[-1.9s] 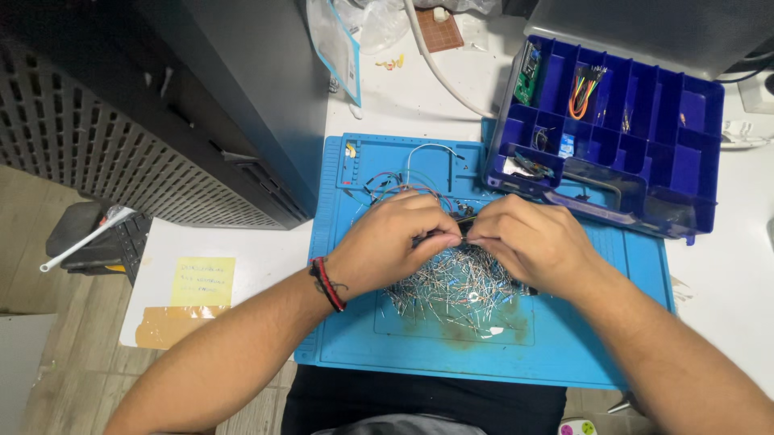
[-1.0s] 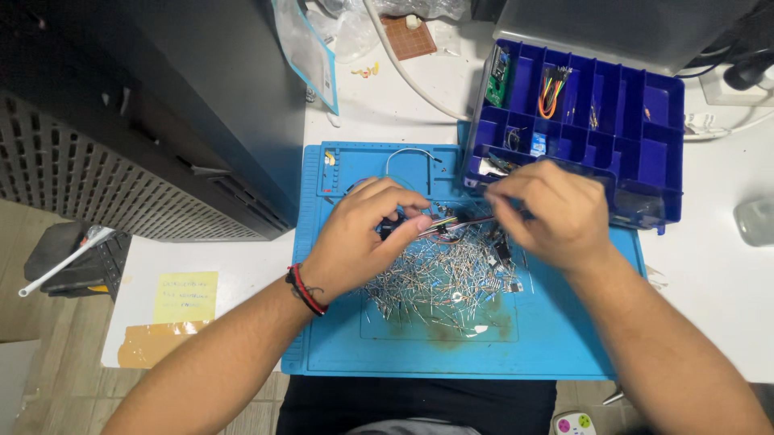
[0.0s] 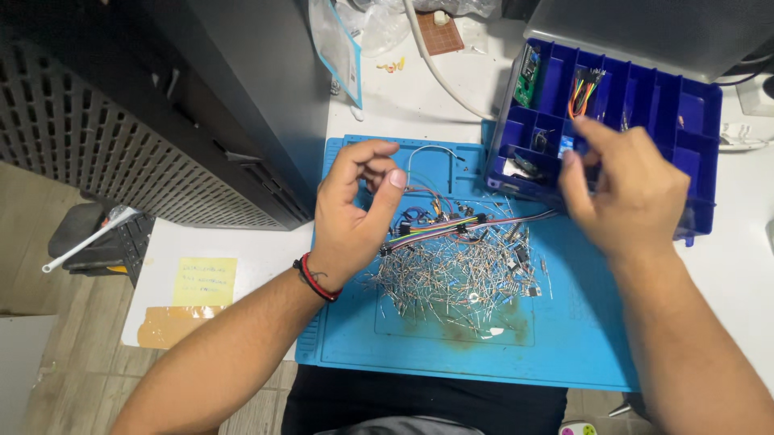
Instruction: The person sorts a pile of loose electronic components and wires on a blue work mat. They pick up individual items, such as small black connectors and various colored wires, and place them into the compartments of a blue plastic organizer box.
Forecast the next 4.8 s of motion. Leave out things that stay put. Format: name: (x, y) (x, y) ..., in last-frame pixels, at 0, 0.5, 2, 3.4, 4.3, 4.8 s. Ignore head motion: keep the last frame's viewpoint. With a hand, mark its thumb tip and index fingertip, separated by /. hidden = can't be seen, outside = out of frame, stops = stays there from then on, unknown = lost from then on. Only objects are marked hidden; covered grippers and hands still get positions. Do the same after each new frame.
orange jumper wire: (423, 193) (423, 193) (529, 209) (489, 216) (497, 200) (522, 197)
left hand: (397, 175)/(393, 152) (387, 157)/(383, 137) (475, 303)/(489, 227) (421, 192)/(409, 189) (424, 196)/(412, 197) (430, 206)/(418, 205)
right hand: (577, 147)/(578, 120) (486, 243)/(488, 234) (573, 199)/(578, 195) (552, 205)/(548, 218) (581, 202)/(571, 211) (593, 186)/(579, 199)

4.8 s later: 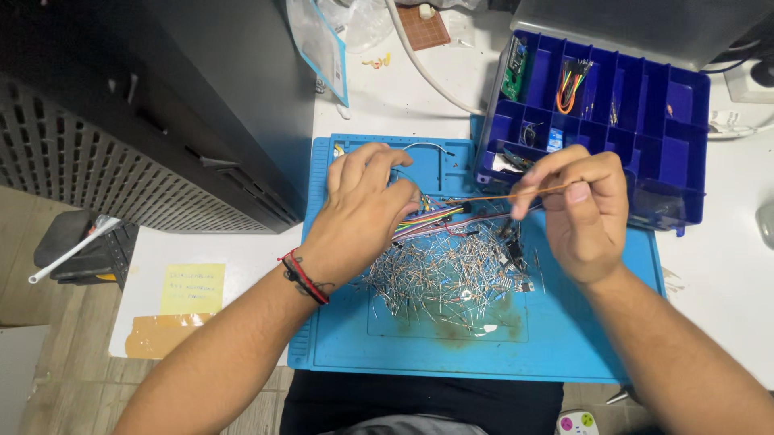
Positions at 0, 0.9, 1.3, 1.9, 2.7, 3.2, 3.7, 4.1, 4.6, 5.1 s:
orange jumper wire: (508, 196) (498, 202) (501, 204) (530, 202) (486, 268) (484, 216) (450, 247) (463, 228) (460, 242) (465, 247)
left hand: (419, 205)/(407, 205) (424, 211)/(413, 210) (426, 212)/(414, 211) (452, 285)/(470, 279) (420, 209)/(440, 195) (457, 267)/(473, 261) (440, 228)/(461, 209) (446, 246)/(462, 242) (451, 247)/(463, 244) (449, 255)/(461, 253)
right hand: (581, 182)/(568, 195) (581, 186)/(568, 196) (584, 188)/(573, 198) (598, 145)/(589, 146) (506, 287)/(513, 286) (506, 181)/(503, 176) (462, 268)/(453, 259) (467, 222)/(465, 218) (463, 236)/(458, 238) (458, 248)/(460, 243)

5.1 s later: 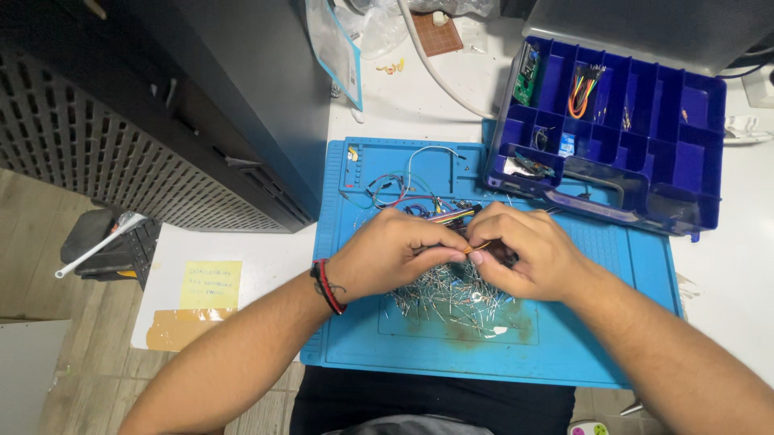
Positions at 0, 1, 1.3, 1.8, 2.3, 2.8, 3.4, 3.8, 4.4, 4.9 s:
orange jumper wire: (475, 248) (476, 247) (474, 242) (475, 226) (469, 231) (467, 231) (468, 244) (467, 225) (471, 231) (546, 157)
multicolored ribbon cable: (451, 216) (451, 216) (451, 216) (451, 216) hidden hidden hidden (435, 227) (460, 212) (437, 223)
left hand: (460, 255)/(472, 253) (469, 247)/(480, 244) (461, 243)/(469, 240) (461, 239)/(467, 235) (459, 233)/(467, 229) (458, 231)/(466, 228) (462, 239)/(463, 239) (452, 227)/(458, 224) (456, 228)/(469, 224) (456, 231)/(452, 210)
right hand: (469, 248)/(471, 244) (471, 247)/(479, 245) (473, 243)/(475, 241) (473, 224)/(484, 212) (479, 222)/(470, 228) (478, 225)/(473, 230) (457, 256)/(478, 252) (474, 227)/(470, 218) (471, 235)/(474, 225) (562, 151)/(565, 150)

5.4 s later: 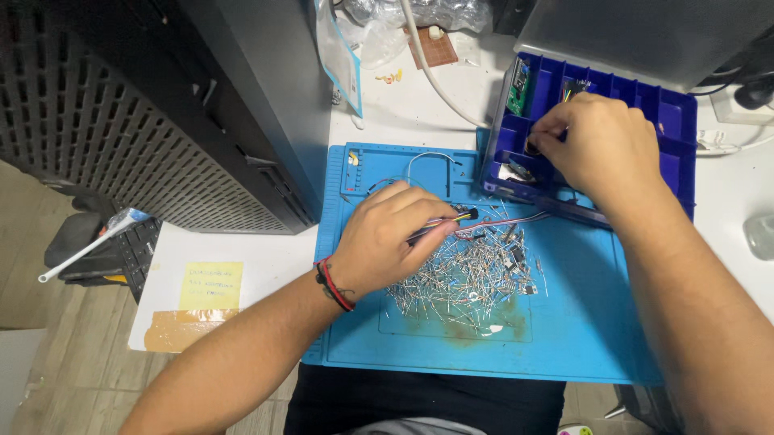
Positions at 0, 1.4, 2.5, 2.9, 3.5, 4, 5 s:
sensor module with white dome: hidden hidden (395, 223) (421, 202) (428, 200) (432, 200) (437, 197)
left hand: (456, 225)/(451, 218) (378, 198)/(404, 178) (377, 230)/(378, 220) (414, 212)/(419, 192) (427, 209)/(431, 190) (430, 210)/(431, 192) (436, 208)/(437, 189)
right hand: (539, 138)/(538, 135) (526, 150)/(536, 147) (527, 169)/(535, 150) (532, 160)/(536, 144) (530, 163)/(542, 137) (561, 154)/(554, 125) (530, 165)/(535, 144)

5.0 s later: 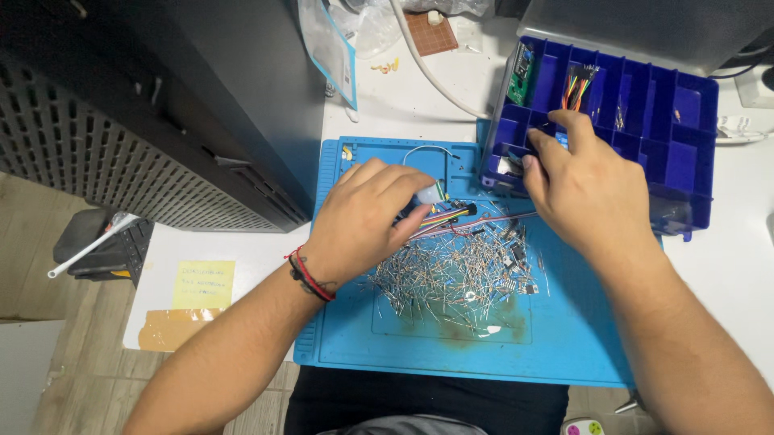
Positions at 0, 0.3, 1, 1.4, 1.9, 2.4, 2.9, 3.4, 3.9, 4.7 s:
sensor module with white dome: (429, 195) (468, 170) (513, 129) stops
small black connector: hidden hidden hidden hidden hidden hidden hidden (425, 200) (460, 222) (530, 129)
left hand: (428, 206)/(429, 186) (462, 183)/(468, 160) (513, 120)/(512, 118) (417, 179)/(454, 150) (361, 219)/(360, 231) (366, 213)/(374, 222) (378, 217)/(383, 220) (415, 205)/(412, 200) (448, 223)/(452, 215) (447, 219)/(441, 202)
right hand: (530, 159)/(536, 136) (578, 146)/(552, 112) (597, 134)/(582, 101) (591, 135)/(571, 111) (554, 149)/(537, 132) (546, 151)/(531, 138) (544, 153)/(529, 140) (520, 165)/(516, 160) (469, 223)/(469, 217) (540, 110)/(543, 114)

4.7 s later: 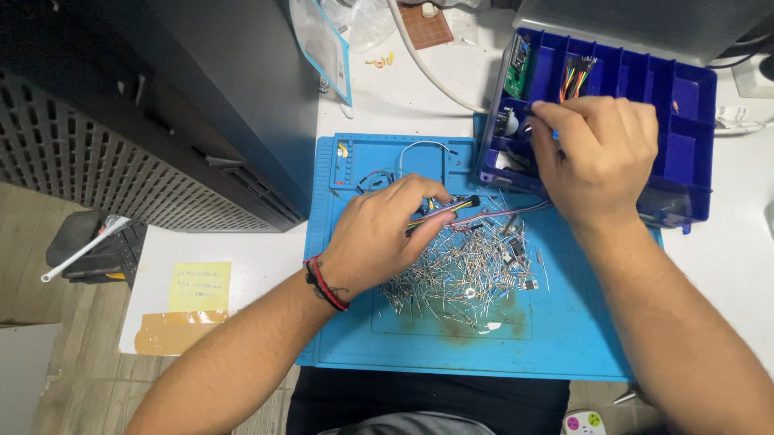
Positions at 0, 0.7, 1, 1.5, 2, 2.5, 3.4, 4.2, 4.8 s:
multicolored ribbon cable: (438, 211) (441, 211) (438, 213) (436, 215) (435, 202) (436, 215) (441, 229) stops
left hand: (446, 217)/(439, 199) (431, 200)/(430, 183) (416, 213)/(407, 200) (411, 236)/(410, 220) (398, 206)/(400, 202) (419, 222)/(420, 213) (425, 235)/(418, 231) stops
right hand: (538, 104)/(542, 108) (567, 115)/(559, 99) (503, 179)/(503, 166) (476, 210)/(476, 197) (471, 222)/(471, 202) (455, 222)/(457, 205) (460, 212)/(466, 213) (456, 217)/(442, 221) (449, 213)/(444, 209)

